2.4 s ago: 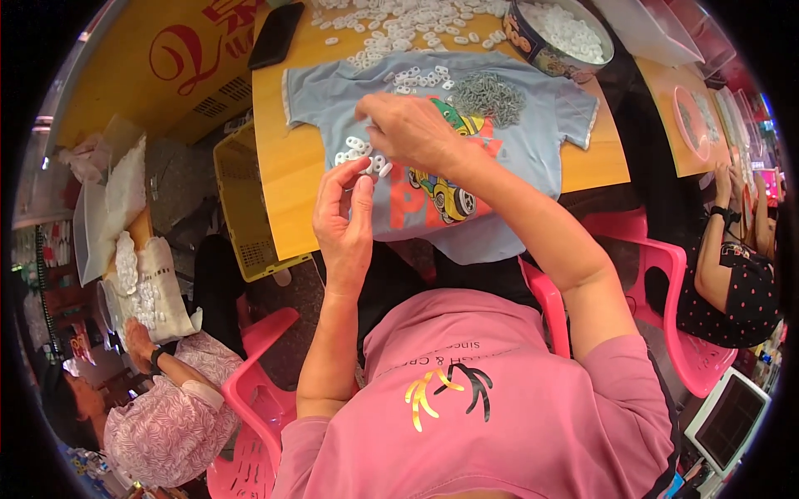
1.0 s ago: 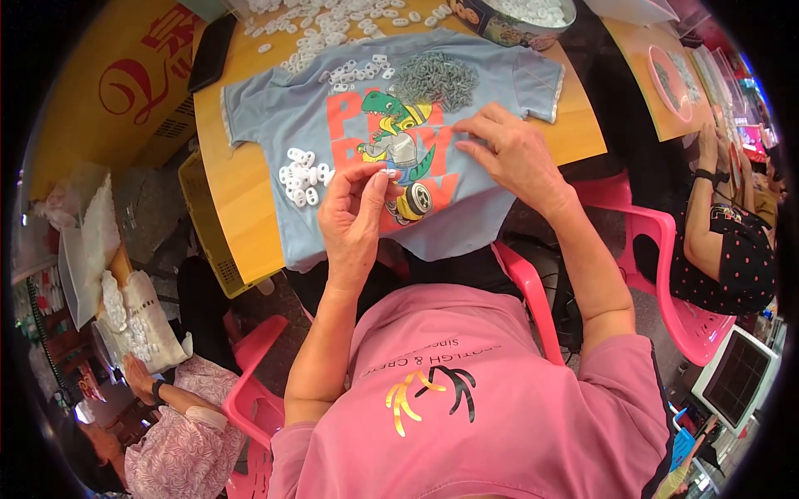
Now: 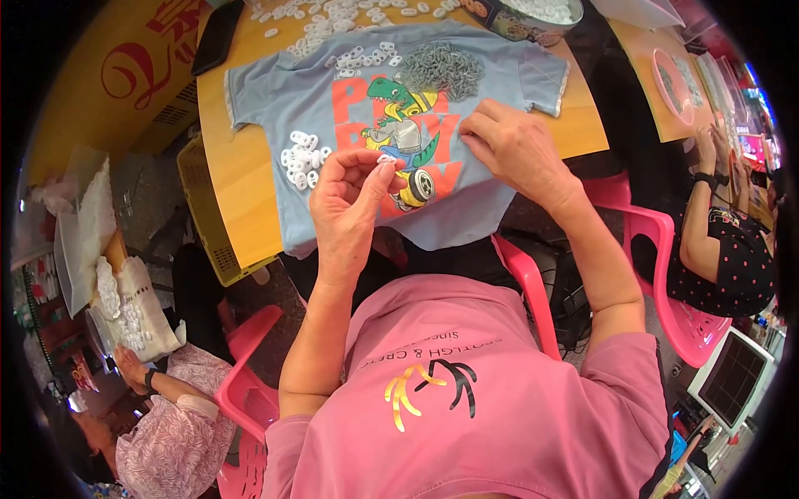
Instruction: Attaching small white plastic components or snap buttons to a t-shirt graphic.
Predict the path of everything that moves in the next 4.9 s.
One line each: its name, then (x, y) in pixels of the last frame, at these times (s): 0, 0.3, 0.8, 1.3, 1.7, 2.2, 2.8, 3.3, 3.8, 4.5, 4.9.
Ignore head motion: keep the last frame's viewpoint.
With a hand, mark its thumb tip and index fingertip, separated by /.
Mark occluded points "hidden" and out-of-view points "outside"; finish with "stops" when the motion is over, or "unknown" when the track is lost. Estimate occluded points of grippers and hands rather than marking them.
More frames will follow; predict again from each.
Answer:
small white plastic insert: (386, 160) (384, 157) (388, 152) (382, 152) (377, 150) (380, 147) (380, 149) (375, 140) (382, 152) (388, 166) (348, 190)
small metal ring: hidden hidden (417, 137) (391, 144) (386, 143) (391, 139) (386, 137) (383, 136) (391, 151) hidden hidden
left hand: (388, 166)/(381, 154) (385, 163)/(383, 154) (386, 159)/(386, 153) (381, 164)/(379, 155) (378, 162)/(375, 155) (381, 160)/(378, 153) (382, 158)/(375, 155) (372, 147)/(375, 146) (382, 160)/(381, 157) (386, 175)/(388, 170) (349, 199)/(353, 195)
right hand: (473, 135)/(474, 129) (473, 125)/(476, 121) (432, 135)/(419, 125) (404, 143)/(395, 139) (400, 145)/(391, 141) (409, 136)/(396, 134) (400, 141)/(391, 137) (400, 129)/(389, 128) (404, 149)/(404, 139) (405, 165)/(409, 160) (363, 188)/(367, 182)

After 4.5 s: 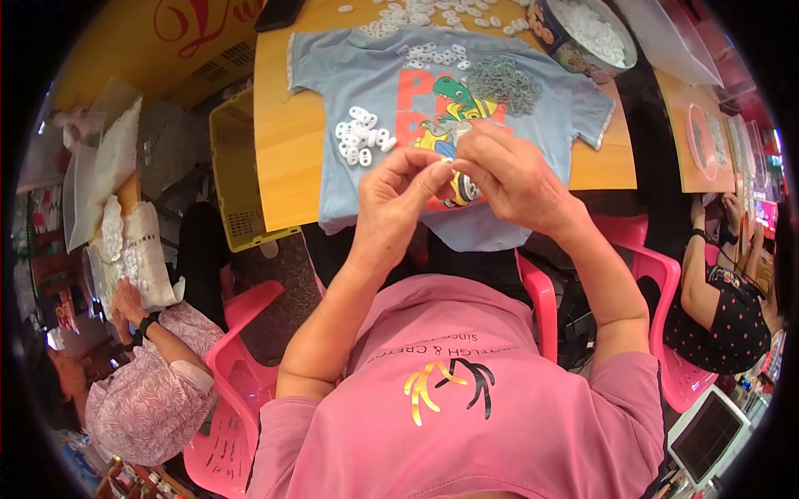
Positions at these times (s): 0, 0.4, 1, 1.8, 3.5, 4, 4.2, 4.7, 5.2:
small white plastic insert: (447, 160) (401, 174) (369, 160) (410, 140) hidden hidden hidden hidden hidden
white oval plastic shell: (388, 145) (388, 145) (399, 131) (423, 131) (429, 128) (414, 148) (418, 154) (246, 146) hidden
left hand: (444, 167)/(444, 164) (402, 182)/(404, 180) (368, 170)/(370, 166) (408, 147)/(409, 148) (399, 145)/(409, 133) (419, 165)/(440, 142) (425, 171)/(442, 146) (263, 146)/(249, 129) (278, 158)/(260, 138)
right hand: (464, 162)/(469, 158) (417, 175)/(421, 170) (409, 132)/(404, 126) (439, 131)/(429, 121) (449, 128)/(444, 106) (441, 149)/(437, 103) (444, 158)/(439, 108) (444, 125)/(438, 111) (417, 60)/(422, 55)

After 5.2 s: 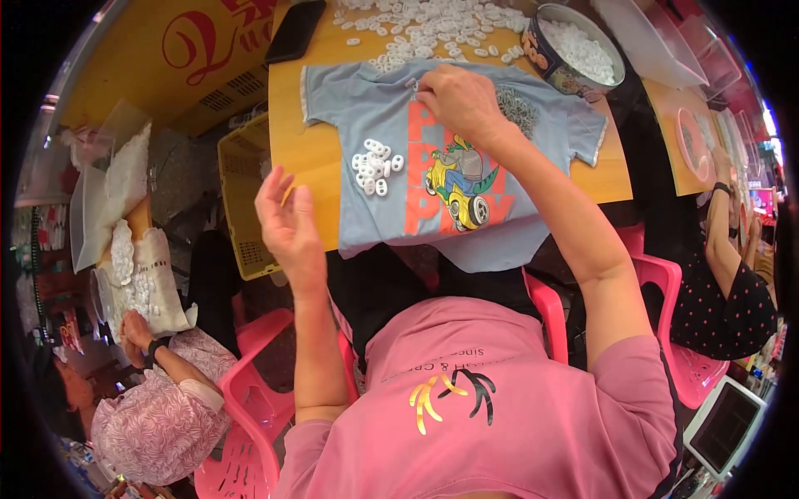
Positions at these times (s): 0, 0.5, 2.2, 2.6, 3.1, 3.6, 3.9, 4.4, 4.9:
left hand: (297, 189)/(278, 169) (401, 173)/(401, 157) (461, 177)/(460, 173) (470, 183)/(464, 174) (470, 184)/(464, 176) (469, 182)/(465, 176) (463, 180)/(460, 173) (459, 178)/(457, 173) (465, 179)/(463, 174)
right hand: (422, 93)/(426, 87) (426, 114)/(425, 107) (497, 153)/(495, 153) (490, 164)/(480, 162) (484, 167)/(477, 166) (484, 169)/(476, 163) (476, 168)/(469, 161) (480, 172)/(475, 168) (486, 164)/(481, 164)

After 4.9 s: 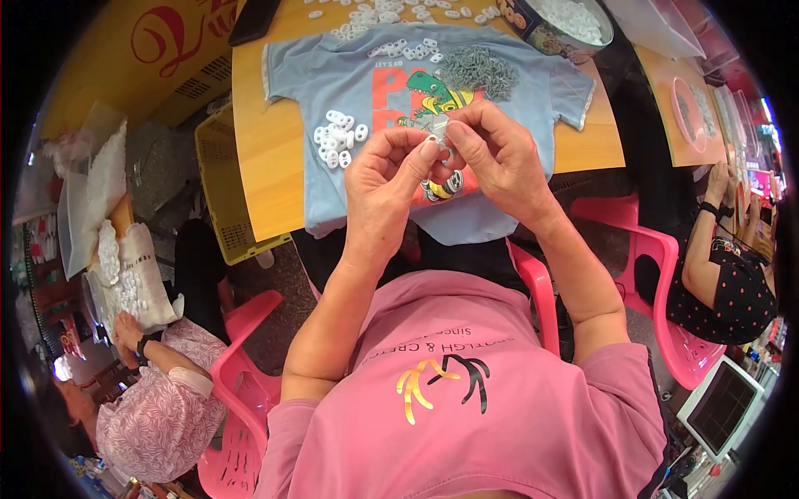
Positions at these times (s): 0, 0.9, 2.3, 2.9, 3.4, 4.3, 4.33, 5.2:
small white plastic insert: (433, 138) (433, 139) (438, 140) (446, 125) (451, 127) (458, 130) (456, 128) (450, 136)
small metal ring: (443, 140) (439, 137) (449, 139) (470, 118) (473, 126) (485, 119) (484, 119) (457, 139)
left hand: (431, 145)/(430, 139) (428, 143)/(429, 140) (435, 143)/(436, 139) (432, 111)/(439, 117) (464, 119)/(467, 118) (456, 120)/(459, 118) (455, 119)/(458, 116) (445, 140)/(443, 133)
right hand: (454, 128)/(450, 128) (446, 132)/(442, 133) (464, 135)/(453, 125) (484, 123)/(468, 116) (485, 132)/(480, 126) (494, 123)/(482, 109) (495, 123)/(483, 111) (470, 138)/(462, 140)

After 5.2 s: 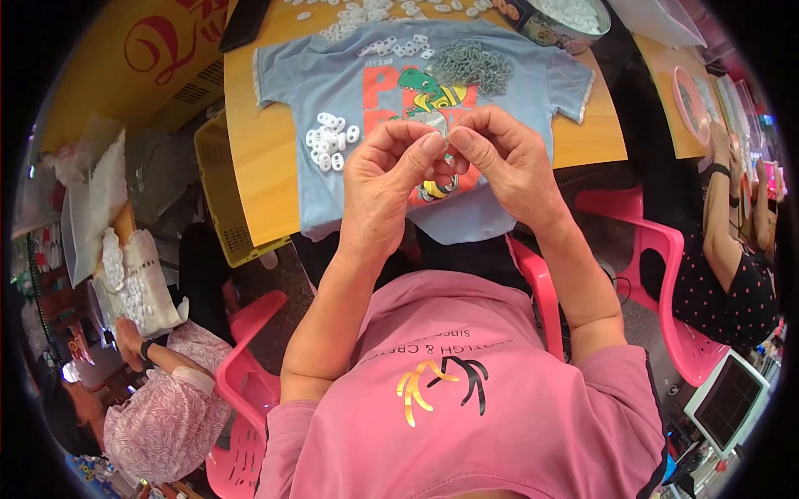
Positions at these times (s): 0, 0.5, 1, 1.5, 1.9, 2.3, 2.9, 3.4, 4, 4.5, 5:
small white plastic insert: (439, 135) (431, 143) (431, 148) (419, 141) (418, 145) (376, 163) (355, 188) (357, 189) (353, 185) (351, 181) (405, 148)
small metal ring: (447, 137) (441, 143) (438, 150) (426, 136) (432, 133) hidden hidden hidden hidden hidden (413, 139)
left hand: (433, 139)/(432, 132) (431, 147)/(428, 140) (430, 156)/(427, 150) (417, 146)/(418, 138) (413, 150)/(416, 143) (372, 167)/(373, 164) (349, 191)/(352, 183) (349, 192)/(353, 182) (346, 185)/(353, 180) (344, 181)/(350, 178) (402, 152)/(401, 145)
right hand: (460, 136)/(452, 138) (455, 131)/(447, 142) (446, 144)/(447, 144) (433, 139)/(425, 136) (445, 138)/(438, 129) (476, 138)/(475, 127) (437, 160)/(436, 151) (464, 179)/(453, 169) (465, 187)/(452, 178) (474, 170)/(451, 163) (428, 131)/(417, 132)

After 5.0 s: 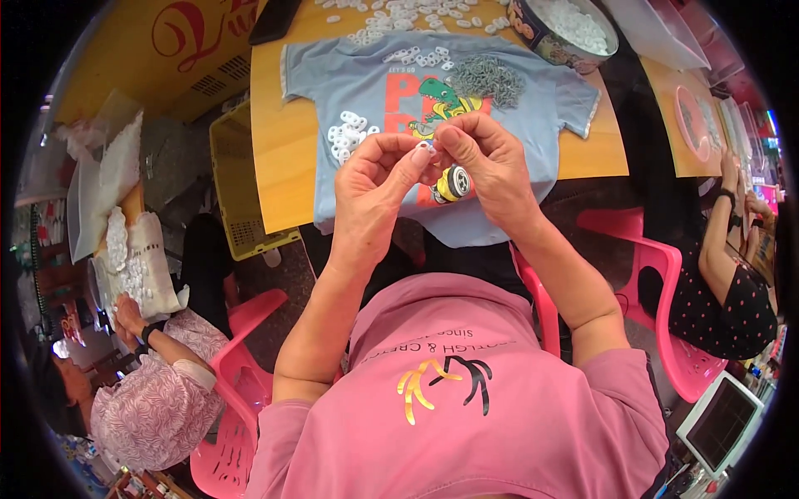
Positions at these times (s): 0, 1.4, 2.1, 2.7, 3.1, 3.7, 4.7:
small white plastic insert: (426, 147) (434, 134) (444, 146) (441, 141) (448, 166) (347, 162) (401, 136)
white oval plastic shell: (372, 131) (372, 131) (372, 131) (372, 131) (372, 131) (370, 133) (414, 125)
left hand: (424, 150)/(422, 144) (431, 142)/(423, 139) (441, 148)/(441, 146) (440, 143)/(437, 144) (446, 170)/(445, 171) (346, 170)/(346, 165) (399, 144)/(397, 140)
right hand: (448, 133)/(438, 134) (444, 125)/(437, 131) (458, 145)/(464, 138) (454, 140)/(461, 135) (454, 162)/(457, 163) (378, 135)/(377, 123) (436, 121)/(424, 116)

